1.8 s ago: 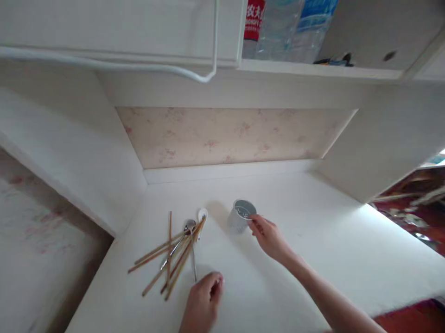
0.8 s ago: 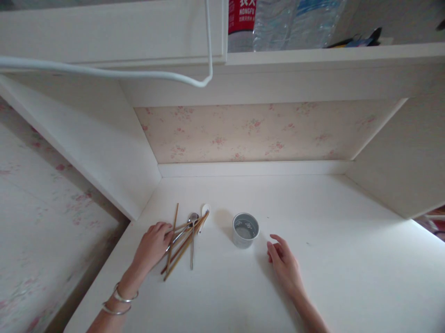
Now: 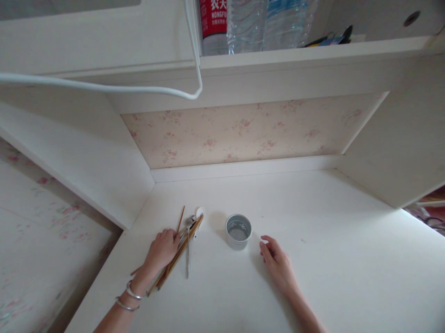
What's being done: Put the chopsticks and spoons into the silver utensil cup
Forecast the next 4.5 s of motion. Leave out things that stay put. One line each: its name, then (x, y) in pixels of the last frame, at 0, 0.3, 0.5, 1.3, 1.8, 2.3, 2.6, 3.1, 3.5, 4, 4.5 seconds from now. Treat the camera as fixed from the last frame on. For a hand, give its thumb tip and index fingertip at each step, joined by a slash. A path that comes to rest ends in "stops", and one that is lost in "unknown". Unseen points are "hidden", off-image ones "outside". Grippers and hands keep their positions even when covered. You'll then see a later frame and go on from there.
silver utensil cup: (238, 231) (238, 231) (238, 231) (240, 232) (239, 233) (238, 234) (238, 234) (240, 234) (238, 233) (223, 239) (236, 241)
wooden chopstick: (177, 233) (175, 225) (172, 221) (230, 196) (233, 208) (217, 196) (217, 197) (233, 212) (232, 218) stops
left hand: (178, 235)/(176, 239) (176, 228)/(176, 234) (176, 218)/(177, 221) (233, 202)/(233, 201) (235, 211)/(237, 212) (223, 202)/(225, 201) (222, 202)/(224, 202) (235, 215)/(238, 217) (237, 238)/(229, 215) unknown
right hand: (262, 243)/(259, 240) (262, 243)/(259, 240) (262, 243)/(259, 240) (236, 246)/(245, 225) (236, 248)/(245, 227) (235, 249)/(245, 227) (236, 249)/(245, 227) (235, 249)/(245, 227) (235, 248)/(244, 227) (222, 241)/(218, 231) (171, 245)/(171, 247)

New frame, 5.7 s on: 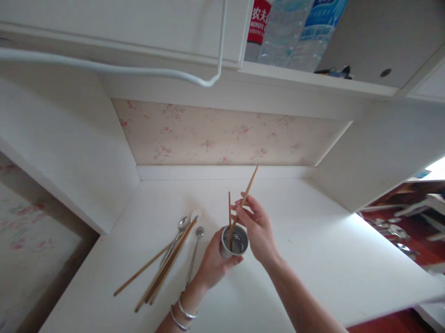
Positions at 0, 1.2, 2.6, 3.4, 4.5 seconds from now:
wooden chopstick: (245, 197) (235, 225) stops
wooden chopstick: (161, 271) (161, 271) (178, 238) (236, 216) (235, 224)
right hand: (238, 208)/(241, 196) (241, 229)/(236, 217) (233, 262)/(236, 232) stops

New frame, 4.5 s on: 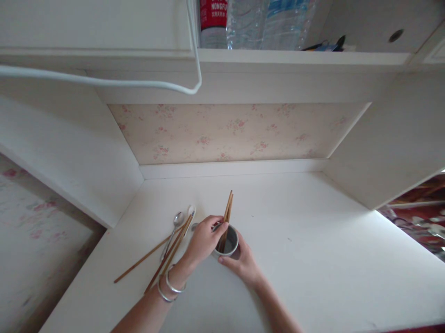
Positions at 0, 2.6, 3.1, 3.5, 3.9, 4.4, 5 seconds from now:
wooden chopstick: (172, 253) (169, 260) (166, 269) (203, 225) (243, 209) (231, 224) (232, 223)
right hand: (219, 259)/(225, 228) (165, 280)/(161, 270) (169, 279)/(160, 273) (200, 248)/(210, 215) (237, 213)/(235, 211) (228, 227)/(224, 226) (221, 258)/(234, 224)

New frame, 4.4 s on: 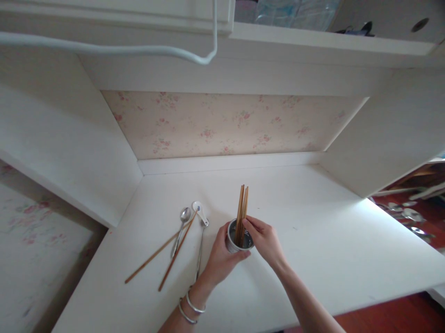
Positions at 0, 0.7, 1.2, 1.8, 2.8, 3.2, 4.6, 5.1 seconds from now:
wooden chopstick: (177, 252) (177, 252) (182, 237) (196, 228) (239, 213) (239, 214) (235, 215) (235, 215)
wooden chopstick: (160, 250) (160, 250) (160, 250) (160, 250) (160, 250) (160, 250) (157, 252) (134, 265)
left hand: (250, 253)/(235, 222) (240, 263)/(227, 225) (188, 241)/(187, 242) (202, 227)/(203, 229) (243, 211)/(246, 213) (241, 214)/(243, 212) (244, 258)/(235, 224) (245, 258)/(234, 224)
right hand: (243, 220)/(238, 219) (237, 251)/(247, 217) (237, 252)/(240, 224) (238, 253)/(241, 223) (238, 253)/(241, 222) (237, 253)/(241, 223) (154, 258)/(154, 261) (135, 272)/(132, 265)

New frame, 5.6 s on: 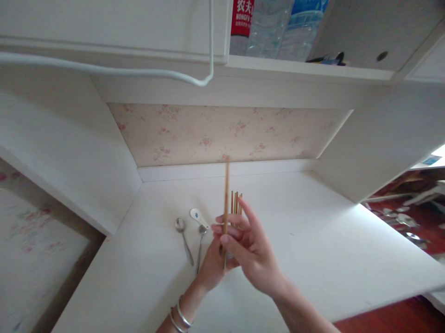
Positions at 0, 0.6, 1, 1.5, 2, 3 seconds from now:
silver utensil cup: (232, 246) (238, 245) (237, 245) (240, 245) stops
wooden chopstick: (226, 215) (249, 216) stops
metal spoon: (185, 240) (185, 240) (185, 240) (185, 240) (186, 241) (227, 217)
left hand: (224, 238)/(225, 230) (245, 261)/(233, 229) (244, 261)/(233, 230) (245, 266)/(234, 229) (187, 234)/(181, 240) (229, 212)/(225, 214)
right hand: (228, 238)/(235, 200) (248, 218)/(243, 218) (245, 226)/(238, 223) (238, 259)/(242, 225) (241, 259)/(240, 228) (243, 260)/(240, 227)

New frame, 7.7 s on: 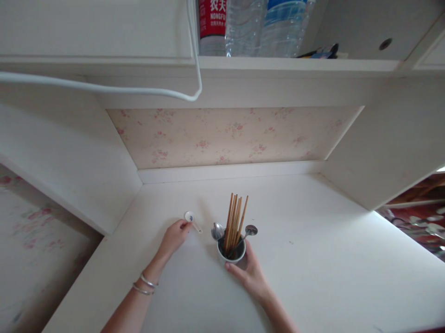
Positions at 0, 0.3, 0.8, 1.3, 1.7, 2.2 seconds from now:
white ceramic spoon: (192, 221) (192, 221) (192, 210) (225, 219) (229, 240) (228, 247)
left hand: (192, 222)/(191, 228) (187, 215)/(184, 220) (183, 204)/(183, 210) (217, 210)/(213, 216) (226, 233)/(223, 239) (211, 245)/(201, 261)

